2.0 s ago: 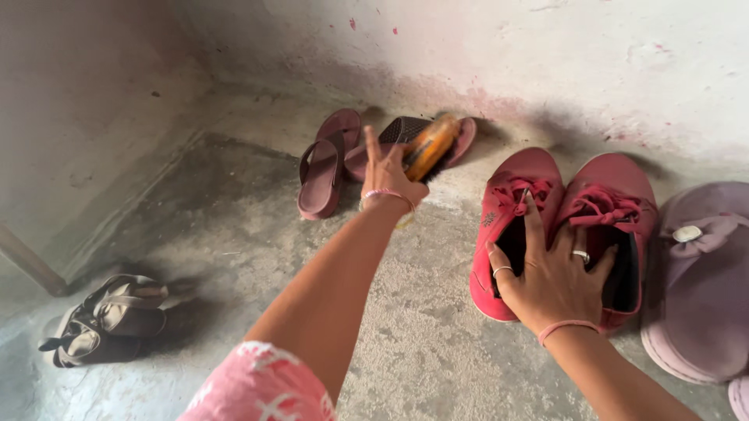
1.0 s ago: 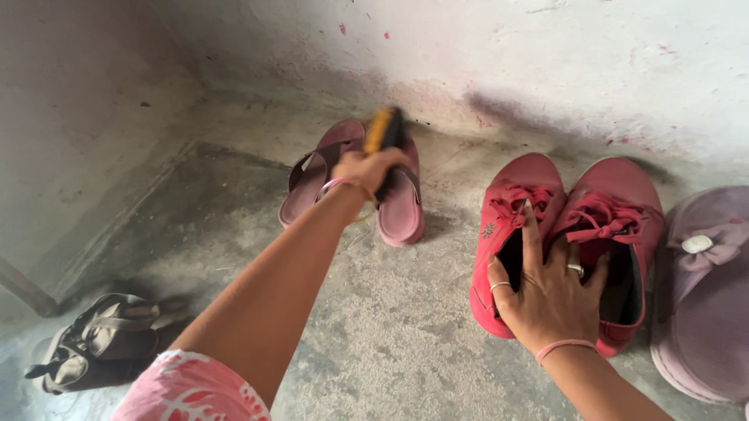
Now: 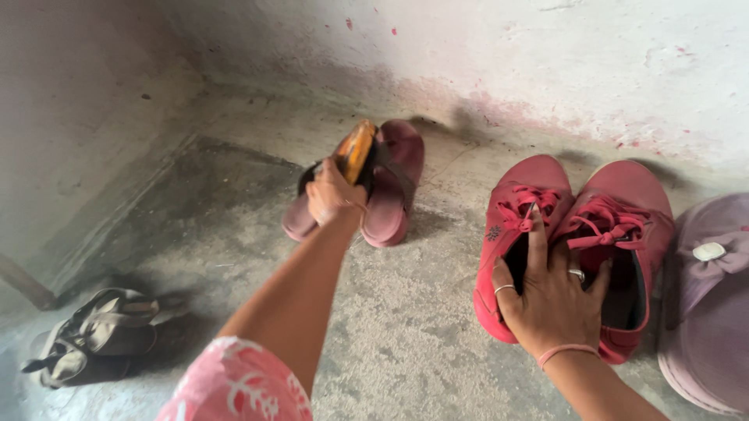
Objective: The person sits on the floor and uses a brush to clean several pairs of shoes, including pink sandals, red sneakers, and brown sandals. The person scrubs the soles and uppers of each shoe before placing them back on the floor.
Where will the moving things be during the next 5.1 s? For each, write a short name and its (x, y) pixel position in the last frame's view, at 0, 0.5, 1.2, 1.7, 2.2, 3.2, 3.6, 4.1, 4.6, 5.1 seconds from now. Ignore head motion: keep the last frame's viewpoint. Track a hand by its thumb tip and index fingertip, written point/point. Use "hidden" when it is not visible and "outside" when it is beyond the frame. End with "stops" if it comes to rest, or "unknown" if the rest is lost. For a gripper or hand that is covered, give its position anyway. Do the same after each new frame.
orange shoe brush with black bristles: (355, 154) (448, 251) (436, 207) (412, 341) (317, 345) (320, 285) (297, 290) (366, 305) (392, 309) (377, 295)
pink sandal with woven strap, left foot: (318, 196) (376, 247) (366, 249) (352, 367) (351, 369) (375, 365) (370, 349) (374, 351) (374, 369) (370, 374)
pink sandal with woven strap, right foot: (392, 184) (451, 232) (431, 232) (427, 372) (410, 351) (426, 313) (425, 310) (430, 310) (410, 319) (407, 327)
left hand: (358, 190)/(335, 158) (440, 298)/(425, 236) (451, 252)/(406, 222) (436, 385)/(424, 348) (354, 374)/(335, 350) (326, 317)/(317, 272) (312, 317)/(302, 283) (357, 328)/(357, 288) (362, 319)/(380, 307) (357, 323)/(371, 290)
right hand: (498, 268)/(539, 211) (531, 273)/(566, 215) (513, 289)/(540, 229) (500, 305)/(540, 239) outside/(384, 371) (419, 387)/(405, 331) (414, 380)/(401, 320) (412, 381)/(400, 320) (414, 390)/(391, 336) (406, 397)/(381, 339)

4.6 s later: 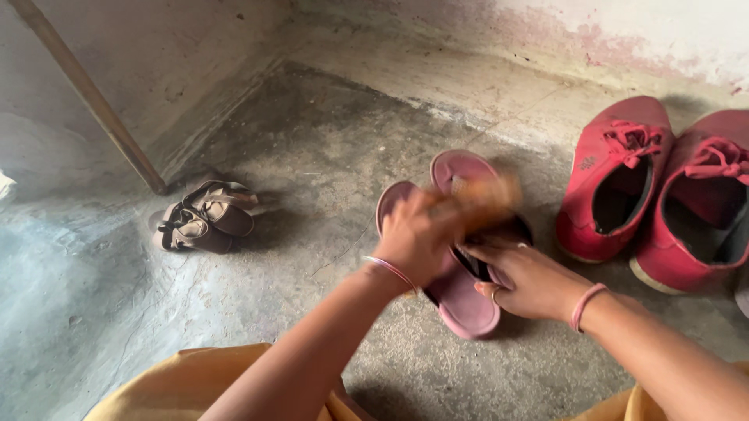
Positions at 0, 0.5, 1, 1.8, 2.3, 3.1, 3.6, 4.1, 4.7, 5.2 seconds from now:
orange shoe brush with black bristles: (474, 207) (454, 203) (427, 212) (424, 235) (427, 240) (436, 203) (455, 225) (412, 206) (365, 207) (398, 244)
pink sandal with woven strap, left foot: (444, 268) (442, 269) (442, 263) (434, 206) (434, 210) (427, 219) (439, 199) (426, 210) stops
pink sandal with woven strap, right foot: (489, 219) (490, 221) (488, 219) (502, 217) (497, 217) (494, 226) (478, 250) (463, 251) (466, 251) (469, 252)
left hand: (443, 216)/(464, 203) (433, 226)/(447, 198) (418, 241)/(420, 201) (432, 271)/(421, 224) (411, 272)/(423, 228) (463, 227)/(424, 217) (446, 262)/(436, 213) (412, 240)/(389, 206) (389, 235)/(349, 202) (412, 276)/(405, 226)
right hand: (480, 288)/(461, 242) (474, 290)/(454, 241) (472, 290)/(461, 236) (476, 298)/(452, 246) (467, 280)/(463, 226) (505, 242)/(512, 208) (481, 260)/(488, 226) (487, 240)/(477, 193) (465, 258)/(427, 215) (463, 264)/(424, 222)

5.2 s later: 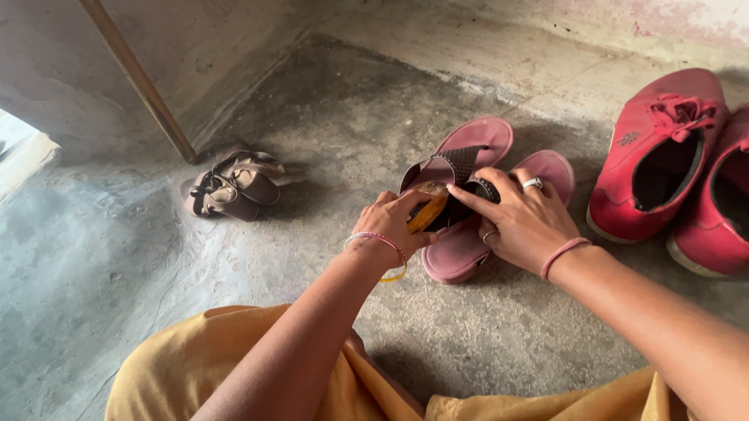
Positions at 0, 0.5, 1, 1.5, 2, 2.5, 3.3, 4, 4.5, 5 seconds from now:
orange shoe brush with black bristles: (424, 210) (406, 198) (416, 211) (428, 212) (439, 235) (459, 223) (404, 241) (427, 215) (422, 160) (453, 201)
pink sandal with woven strap, left foot: (451, 173) (450, 173) (443, 172) (433, 172) (424, 172) (427, 167) (427, 167) (430, 162) (436, 161) (454, 197)
pink sandal with woven strap, right foot: (496, 219) (501, 219) (501, 218) (504, 219) (496, 221) (508, 218) (506, 221) (504, 217) (499, 216) (527, 214)
left hand: (437, 241)/(431, 193) (419, 236)/(408, 186) (429, 263)/(393, 203) (432, 261)/(396, 205) (426, 272)/(418, 219) (472, 277)/(455, 220) (381, 264)/(403, 227) (421, 248)/(399, 187) (419, 201)/(406, 170) (443, 237)/(435, 214)
right hand: (489, 231)/(451, 188) (491, 228)/(457, 186) (493, 228)/(461, 184) (496, 226)/(464, 183) (490, 206)/(487, 173) (489, 206)/(497, 176) (496, 205)/(501, 175) (503, 199)/(516, 168) (503, 208)/(516, 181) (543, 199)/(530, 166)

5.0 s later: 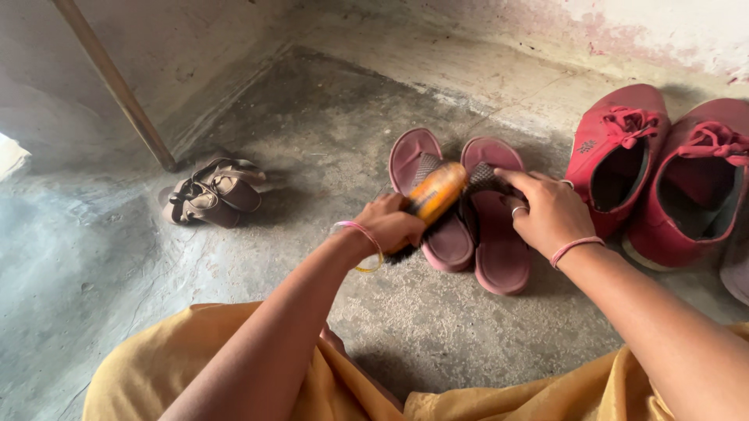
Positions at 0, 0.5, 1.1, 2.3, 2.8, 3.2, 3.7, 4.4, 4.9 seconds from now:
orange shoe brush with black bristles: (428, 203) (429, 201) (431, 232) (427, 186) (447, 188) (444, 191) (478, 186) (462, 185) (395, 212)
pink sandal with woven strap, left foot: (429, 200) (432, 211) (441, 247) (443, 230) (439, 228) (439, 229) (437, 231) (433, 237) (439, 238)
pink sandal with woven strap, right foot: (496, 215) (500, 217) (498, 217) (506, 203) stops
left hand: (420, 237)/(413, 217) (427, 217)/(426, 220) (416, 243)/(414, 249) (440, 207)/(415, 161) (439, 208)/(444, 172) (435, 212)/(442, 175) (456, 208)/(469, 184) (443, 200)/(452, 174) (398, 230)/(393, 187)
right hand: (510, 202)/(498, 172) (529, 222)/(529, 201) (531, 215)/(520, 181) (480, 245)/(457, 200) (473, 240)/(461, 206) (470, 243)/(460, 204) (470, 254)/(461, 217) (466, 256)/(453, 212) (469, 250)/(459, 210)

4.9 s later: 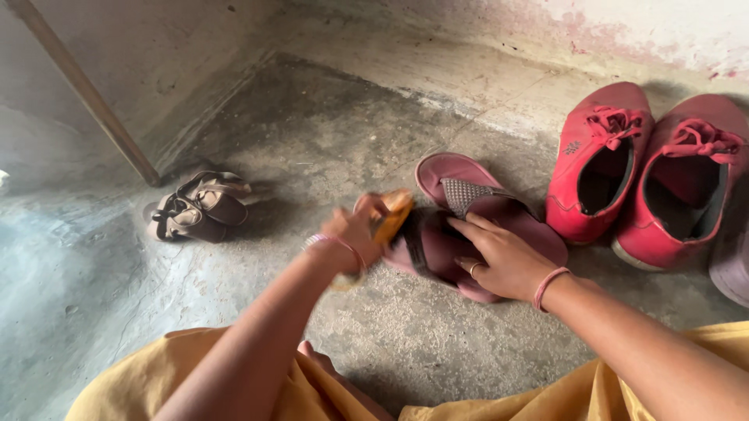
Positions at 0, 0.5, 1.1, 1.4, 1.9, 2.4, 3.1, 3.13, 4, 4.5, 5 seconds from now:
orange shoe brush with black bristles: (383, 226) (382, 253) (378, 243) (355, 226) (363, 212) (392, 210) (393, 175) (395, 185) (397, 229) (394, 232) (406, 172)
pink sandal with woven strap, left foot: (429, 251) (428, 246) (435, 233) (434, 232) (436, 231) (434, 229) (435, 233) (434, 233) (455, 264) stops
left hand: (387, 245)/(381, 200) (373, 280)/(379, 235) (383, 271)/(385, 228) (345, 243)/(350, 212) (369, 258)/(355, 204) (395, 242)/(373, 195) (378, 202)/(398, 168) (373, 203)/(389, 170) (401, 250)/(395, 206) (403, 247)/(380, 214) (406, 203)/(406, 166)
right hand: (461, 264)/(449, 222) (463, 262)/(456, 216) (473, 263)/(463, 219) (469, 260)/(462, 217) (472, 260)/(464, 218) (469, 256)/(462, 216) (470, 258)/(460, 218) (470, 258)/(460, 217) (477, 258)/(469, 215) (475, 243)/(482, 196) (484, 237)/(481, 202)

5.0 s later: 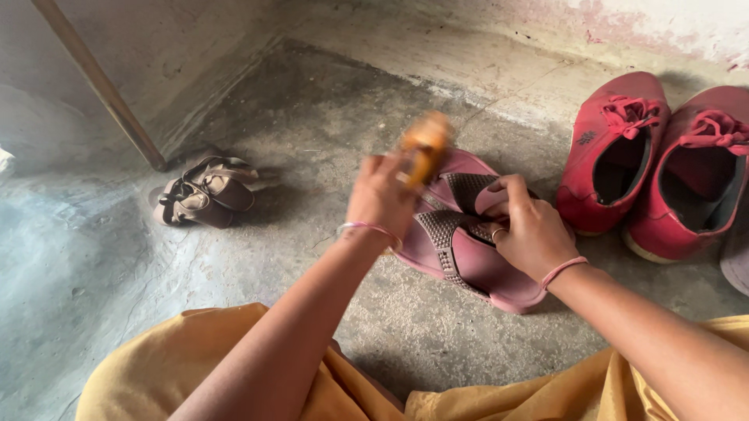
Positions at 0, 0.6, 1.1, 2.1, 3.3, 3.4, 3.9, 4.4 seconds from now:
orange shoe brush with black bristles: (419, 158) (399, 179) (431, 164) (399, 171) (434, 191) (407, 186) (416, 191) (453, 204)
left hand: (417, 189)/(419, 152) (393, 204)/(402, 170) (413, 183)/(447, 154) (396, 196)/(410, 161) (432, 222)/(420, 178) (415, 214)/(391, 178) (424, 213)/(402, 183) (454, 245)/(440, 190)
right hand: (496, 225)/(493, 190) (497, 228)/(480, 214) stops

